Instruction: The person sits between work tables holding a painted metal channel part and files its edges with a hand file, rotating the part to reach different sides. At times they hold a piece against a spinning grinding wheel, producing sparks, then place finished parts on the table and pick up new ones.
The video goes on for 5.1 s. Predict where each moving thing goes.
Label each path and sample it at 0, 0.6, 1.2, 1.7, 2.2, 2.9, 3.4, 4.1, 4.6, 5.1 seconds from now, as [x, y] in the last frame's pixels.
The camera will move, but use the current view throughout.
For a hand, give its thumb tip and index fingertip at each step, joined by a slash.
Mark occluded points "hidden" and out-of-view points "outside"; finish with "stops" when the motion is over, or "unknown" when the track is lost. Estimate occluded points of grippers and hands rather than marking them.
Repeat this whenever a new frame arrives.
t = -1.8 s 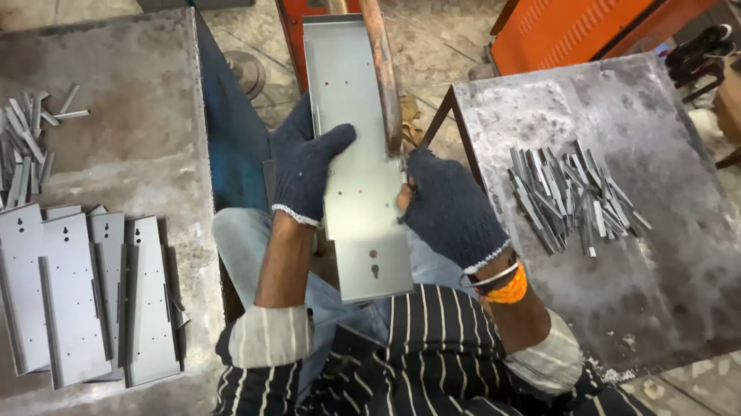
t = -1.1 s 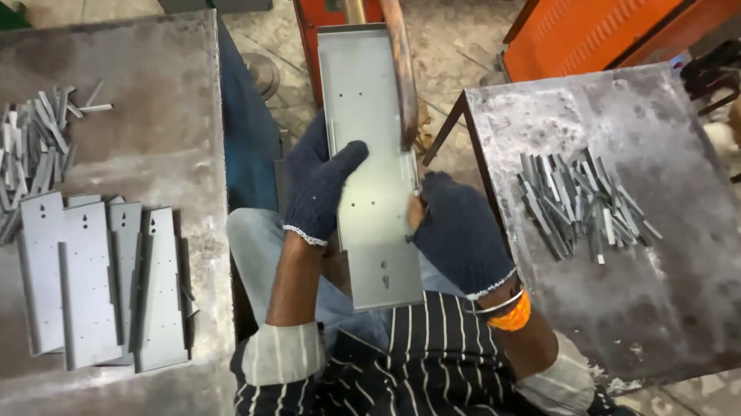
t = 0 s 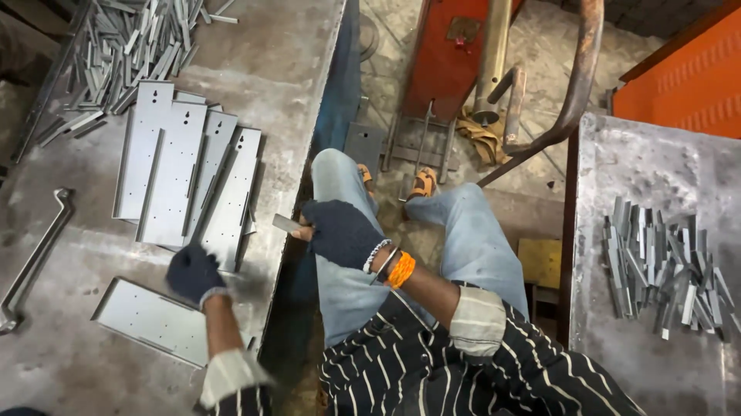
grey metal channel plate: [210, 171] [201, 180] [328, 179] [473, 199] [538, 217] [562, 218] [538, 195] [571, 176] [616, 171] [613, 166]
small flat metal file: [288, 225] [318, 222] [410, 197] hidden hidden [514, 219] [475, 213] [526, 177] hidden hidden
thin metal strips: hidden hidden hidden hidden [605, 256] [510, 210] [474, 201] [520, 177] [541, 160] [541, 164]
left hand: [192, 243]/[196, 247] [188, 207]/[202, 189] [291, 164]/[286, 151] [398, 178]/[399, 171] [455, 197]/[452, 186] [484, 212]/[484, 212] [455, 209]/[448, 202] [478, 202]/[467, 190] [496, 181]/[489, 156] [497, 180]/[492, 156]
right hand: [295, 233]/[307, 225] [321, 228]/[333, 232] [417, 214]/[417, 205] [589, 250]/[605, 258] [597, 257]/[619, 265] [512, 230]/[532, 225] [487, 215]/[493, 209] [519, 204]/[527, 182] [535, 177]/[545, 187] [535, 183]/[547, 194]

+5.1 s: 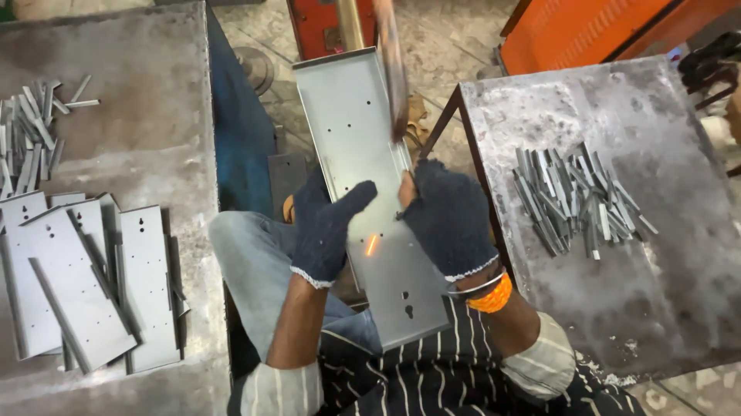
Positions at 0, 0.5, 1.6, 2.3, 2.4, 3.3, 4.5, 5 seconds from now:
grey metal channel plate: [368, 196] [340, 155] [176, 370] outside outside hidden hidden hidden
grey metal channel plate: [148, 289] [148, 289] [148, 289] [138, 288] [145, 283] [290, 222] [376, 204] [353, 213]
small flat metal file: hidden hidden [247, 302] [229, 277] [230, 278] [474, 209] [393, 214] [367, 211]
thin metal strips: hidden hidden hidden hidden hidden hidden [382, 199] [356, 203]
left hand: [368, 189]/[359, 164] [349, 137]/[343, 114] [185, 351]/[160, 354] [150, 284]/[180, 262] [160, 280]/[179, 257] [273, 208]/[275, 202] [374, 209]/[379, 206] [357, 219]/[356, 214]
right hand: [403, 180]/[419, 186] [400, 181]/[408, 168] [263, 303]/[262, 287] [239, 280]/[247, 276] [241, 282]/[249, 276] [481, 208]/[485, 203] [394, 221]/[398, 212] [376, 228]/[369, 214]

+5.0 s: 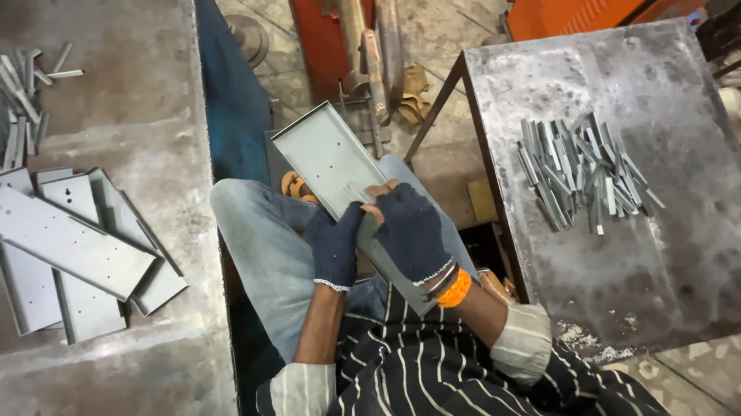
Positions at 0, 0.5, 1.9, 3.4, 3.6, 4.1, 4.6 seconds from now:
grey metal channel plate: [351, 199] [357, 200] [370, 172] [367, 133] [369, 148] [334, 177] [176, 352]
small flat metal file: [366, 198] hidden hidden hidden hidden hidden [230, 291]
thin metal strips: [354, 190] [385, 175] [399, 131] hidden [409, 141] hidden hidden
left hand: [355, 206]/[354, 201] [359, 203]/[356, 198] [366, 159]/[358, 136] [365, 117]/[361, 104] [366, 131]/[356, 110] [323, 157]/[320, 146] [157, 353]/[143, 354]
right hand: [374, 215]/[368, 201] [393, 188]/[407, 170] [398, 159]/[416, 158] [416, 166]/[426, 158] [417, 174]/[422, 162] [357, 181]/[386, 183] [248, 302]/[261, 286]

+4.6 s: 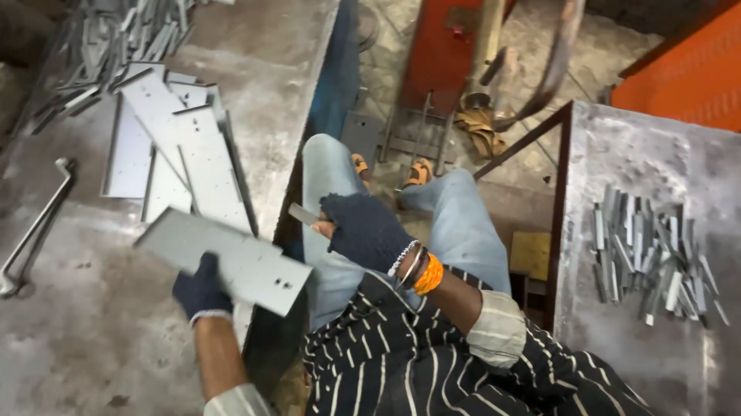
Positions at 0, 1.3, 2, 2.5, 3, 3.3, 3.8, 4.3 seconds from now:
grey metal channel plate: [226, 260] [159, 313] stops
grey metal channel plate: [213, 168] [217, 166] [421, 185] [540, 226] [549, 219] [537, 195] [508, 193] [487, 179]
small flat metal file: [304, 215] [293, 201] [452, 183] [480, 193] [509, 203] [526, 210] [503, 193] hidden
thin metal strips: hidden hidden hidden hidden [604, 225] [521, 194] [493, 191] [509, 170]
left hand: [210, 255]/[198, 252] [216, 172]/[224, 161] [404, 156]/[405, 154] [509, 202]/[510, 201] [518, 202]/[516, 203] [510, 201]/[509, 194] [480, 200]/[479, 192] [455, 195]/[451, 187]
right hand: [317, 229]/[330, 221] [300, 211]/[307, 209] [457, 186]/[454, 185] [605, 237]/[624, 237] [607, 224]/[613, 234] [524, 214]/[535, 210] [507, 195]/[513, 194] [509, 187]/[529, 162]

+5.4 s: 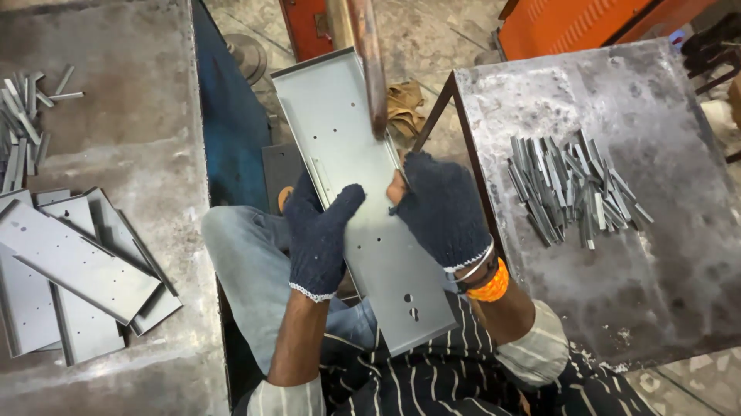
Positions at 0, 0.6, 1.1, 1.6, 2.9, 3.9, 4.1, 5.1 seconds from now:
grey metal channel plate: [362, 200] [350, 150] [347, 156] [274, 228] outside hidden hidden hidden
grey metal channel plate: [76, 261] [76, 261] [76, 261] [76, 261] [64, 246] [331, 227] [386, 217] [406, 207]
small flat metal file: hidden hidden hidden hidden [243, 265] [437, 197] hidden hidden
left hand: [357, 192]/[342, 163] [346, 131]/[337, 104] [349, 139]/[342, 114] [295, 200]/[279, 181] [146, 230]/[149, 238] [313, 203]/[316, 196] [362, 197]/[364, 191] [382, 194]/[382, 189]
right hand: [390, 185]/[406, 187] [405, 169]/[414, 160] [403, 180]/[412, 173] [335, 193]/[354, 194] [250, 281]/[274, 277] [437, 204]/[439, 202] [507, 202]/[526, 207] [505, 170]/[518, 180]

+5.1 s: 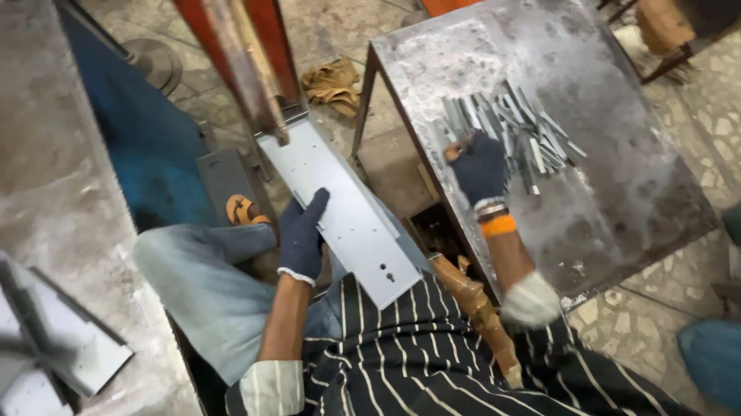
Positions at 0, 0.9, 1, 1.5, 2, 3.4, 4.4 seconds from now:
grey metal channel plate: [338, 210] [276, 219] [276, 217] [276, 216] [279, 203] [253, 160] outside
small flat metal file: hidden hidden [328, 186] hidden hidden hidden [159, 346]
thin metal strips: [446, 139] [317, 191] [308, 183] [311, 166] [317, 149] hidden hidden
left hand: [322, 194]/[324, 186] [296, 220]/[291, 209] [293, 219]/[288, 206] [293, 207]/[282, 188] [283, 182]/[277, 162] [258, 136]/[252, 117] outside
right hand: [449, 144]/[464, 152] [322, 207]/[318, 196] [323, 193]/[338, 163] [327, 193]/[339, 190] [317, 172]/[333, 170] [325, 191]/[334, 182] [175, 352]/[191, 332]

